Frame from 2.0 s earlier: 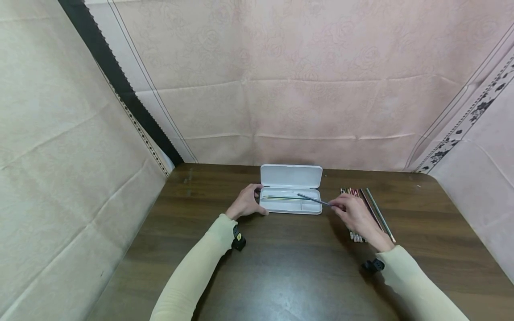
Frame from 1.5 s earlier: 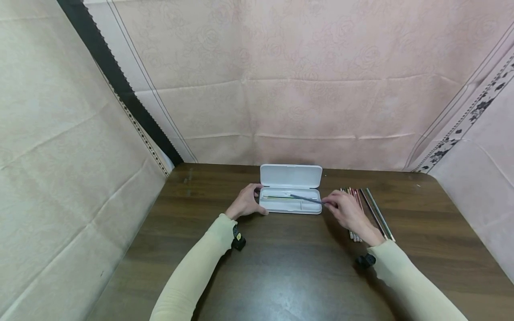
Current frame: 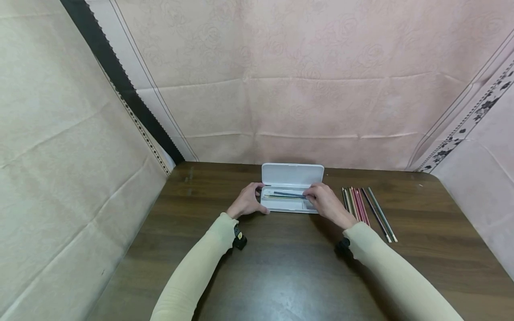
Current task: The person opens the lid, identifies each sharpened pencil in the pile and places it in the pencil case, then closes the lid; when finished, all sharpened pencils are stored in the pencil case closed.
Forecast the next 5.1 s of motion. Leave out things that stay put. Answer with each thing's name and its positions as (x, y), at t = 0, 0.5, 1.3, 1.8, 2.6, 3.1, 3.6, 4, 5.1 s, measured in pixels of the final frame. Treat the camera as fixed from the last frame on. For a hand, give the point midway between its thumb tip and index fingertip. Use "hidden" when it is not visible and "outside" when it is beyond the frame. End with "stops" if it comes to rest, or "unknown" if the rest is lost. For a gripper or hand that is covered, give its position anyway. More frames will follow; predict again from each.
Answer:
right hand: (303, 197) (299, 195) (297, 196) (297, 196) (308, 193) (330, 197) (352, 203) (359, 212) (365, 220)

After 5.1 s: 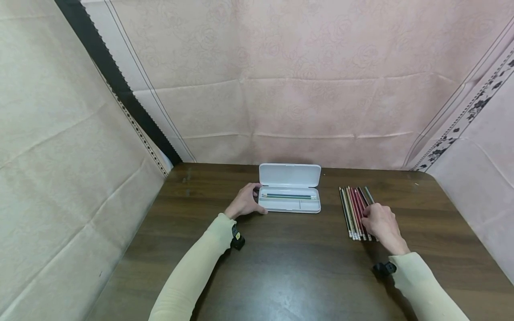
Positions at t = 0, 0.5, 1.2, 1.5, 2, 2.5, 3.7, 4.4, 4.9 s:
pink pencil: (359, 211) (359, 211) (361, 212) (360, 209) (351, 201) (340, 199) (312, 197) (297, 194) (292, 193)
right hand: (362, 219) (364, 223) (359, 220) (358, 217) (352, 212) (344, 209) (321, 200) (305, 195) (298, 194)

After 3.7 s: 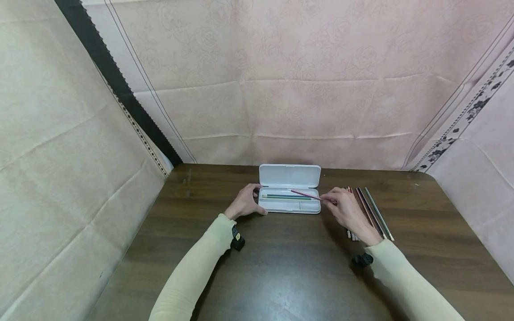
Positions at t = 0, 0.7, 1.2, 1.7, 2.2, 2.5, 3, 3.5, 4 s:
pink pencil: (312, 197) (297, 194) (292, 194) (288, 193) stops
right hand: (321, 200) (305, 196) (298, 194) (293, 193) (292, 194) (293, 195) (295, 193) (305, 194) (322, 197)

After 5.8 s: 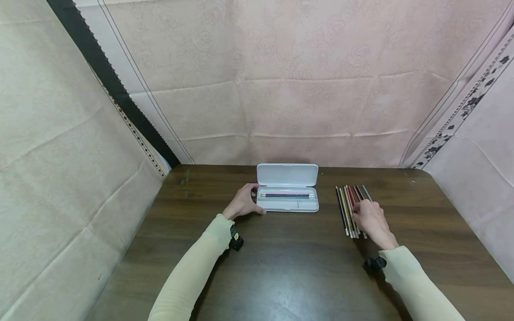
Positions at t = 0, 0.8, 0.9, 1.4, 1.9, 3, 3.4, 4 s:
pink pencil: (353, 210) (354, 209) (354, 209) (354, 207) (351, 202) (315, 191) (305, 192) (292, 191)
right hand: (352, 215) (356, 218) (356, 218) (354, 218) (351, 214) (325, 200) (315, 195) (301, 193)

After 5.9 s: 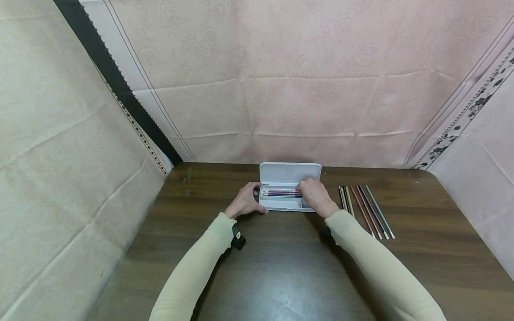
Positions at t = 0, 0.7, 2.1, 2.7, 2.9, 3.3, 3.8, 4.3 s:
right hand: (299, 192) (302, 192) (345, 213) (348, 219) (350, 219) (351, 219) (348, 219) (347, 215)

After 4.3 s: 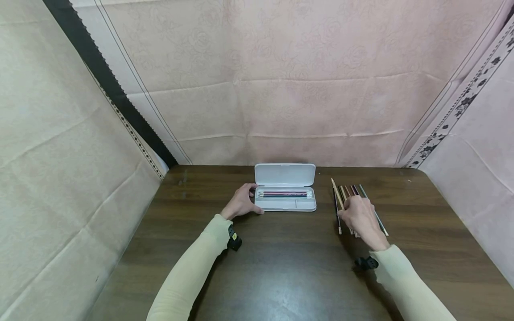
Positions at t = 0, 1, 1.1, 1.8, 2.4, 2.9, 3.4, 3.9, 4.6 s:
yellow pencil: (341, 203) (307, 192) (304, 190) (288, 191) (283, 193) stops
right hand: (341, 214) (316, 200) (313, 199) (295, 194) (290, 194) (289, 195) (291, 193) (301, 189) (325, 199)

